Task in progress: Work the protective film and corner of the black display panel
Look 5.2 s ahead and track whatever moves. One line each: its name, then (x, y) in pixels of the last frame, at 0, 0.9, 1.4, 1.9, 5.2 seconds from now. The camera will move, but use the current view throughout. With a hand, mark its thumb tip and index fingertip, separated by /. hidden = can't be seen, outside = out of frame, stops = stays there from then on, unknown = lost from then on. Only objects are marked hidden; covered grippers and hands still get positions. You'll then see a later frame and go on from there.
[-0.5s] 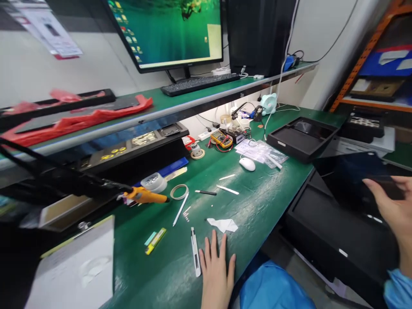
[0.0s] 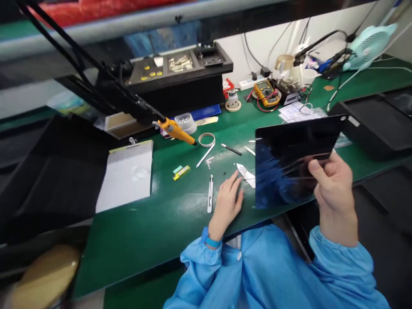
black display panel with wrinkled film: (293, 161) (217, 196) (196, 193) (192, 193) (182, 154)
left hand: (244, 191)/(241, 179) (186, 190)/(196, 189) (159, 190)/(177, 190) unknown
right hand: (308, 156)/(305, 151) (225, 176)/(229, 178) (210, 182)/(226, 183) (203, 181)/(230, 184) unknown

